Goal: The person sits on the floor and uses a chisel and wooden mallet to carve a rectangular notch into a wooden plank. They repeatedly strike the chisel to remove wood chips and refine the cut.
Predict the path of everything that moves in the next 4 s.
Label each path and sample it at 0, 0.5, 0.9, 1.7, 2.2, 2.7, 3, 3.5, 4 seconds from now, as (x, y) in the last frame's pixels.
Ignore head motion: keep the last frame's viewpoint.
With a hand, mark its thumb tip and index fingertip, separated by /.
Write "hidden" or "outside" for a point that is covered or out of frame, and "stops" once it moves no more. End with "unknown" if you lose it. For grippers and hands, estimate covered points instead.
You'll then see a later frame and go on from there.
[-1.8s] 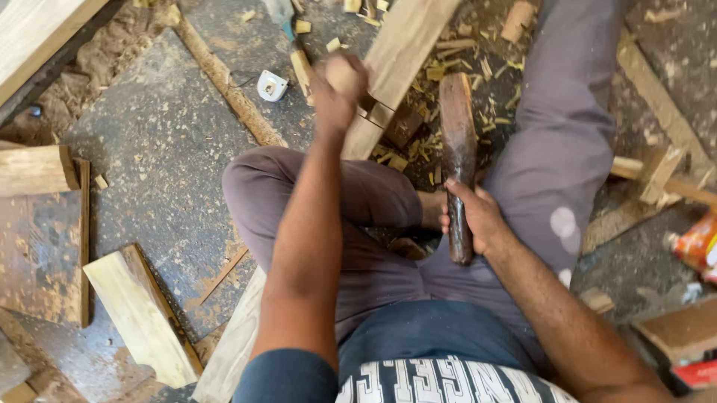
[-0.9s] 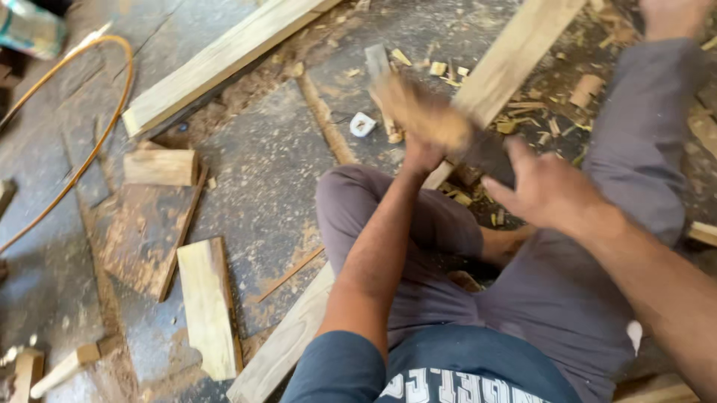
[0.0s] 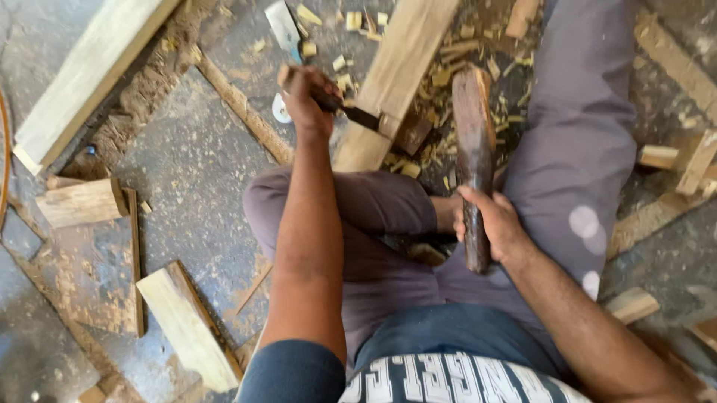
wooden-handled chisel with dark blade: (330, 102) (330, 94) (330, 82) (392, 182) (523, 140) (535, 137) (534, 140) (455, 127) (459, 130)
club-shaped wooden mallet: (475, 166) (479, 166) (467, 172) (460, 174) stops
left hand: (304, 66)/(301, 71) (305, 71)/(300, 75) (343, 55)/(336, 59) (383, 158)/(380, 146) (317, 220)/(318, 212) (321, 217)/(326, 209) (291, 202)/(296, 197) (476, 304)/(478, 280) (490, 315)/(505, 241)
right hand: (464, 189)/(461, 192) (471, 185)/(465, 190) (461, 186)/(460, 195) (410, 211)/(425, 167) (484, 182)/(474, 175) (493, 177)/(483, 168) (493, 179)/(483, 168) (448, 164)/(437, 161) (453, 164)/(444, 159)

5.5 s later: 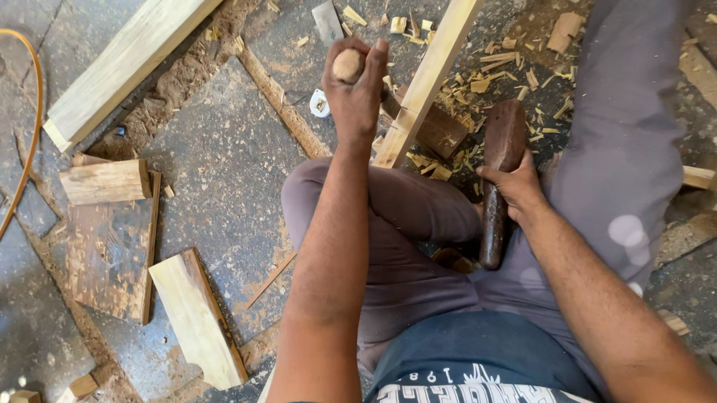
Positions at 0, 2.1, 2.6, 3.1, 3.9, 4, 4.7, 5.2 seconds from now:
wooden-handled chisel with dark blade: (365, 82) (389, 75) (371, 90) (356, 94) hidden hidden hidden hidden
club-shaped wooden mallet: (500, 179) (464, 52) (470, 65) (426, 46) (353, 81) (347, 54) (398, 93) (344, 86)
left hand: (380, 48)/(374, 58) (413, 66)/(405, 66) (385, 73)/(374, 65) (384, 86)/(378, 81) (400, 77)/(397, 77) (398, 85)/(391, 70) (389, 82)/(376, 70) (382, 86)/(390, 90)
right hand: (481, 170)/(509, 146) (457, 107)/outside (482, 143)/(540, 2) (457, 145)/(521, 0) (427, 151)/(396, 77) (436, 144)/(430, 65) (443, 172)/(475, 81) (411, 143)/(366, 68)

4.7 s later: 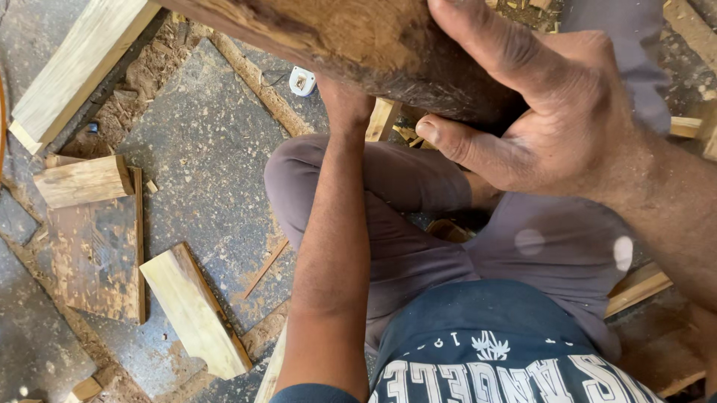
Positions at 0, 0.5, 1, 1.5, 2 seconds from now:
club-shaped wooden mallet: (375, 47) (319, 50) (337, 73) (361, 53) (375, 47)
left hand: (369, 52)/(354, 39) (362, 55)/(370, 59) (383, 60)/(379, 44) (378, 46)/(380, 37) (359, 58)/(351, 45)
right hand: (428, 132)/(454, 19) (394, 107)/(340, 27) (402, 118)/(349, 52) (412, 111)/(376, 35) (436, 127)/(435, 17)

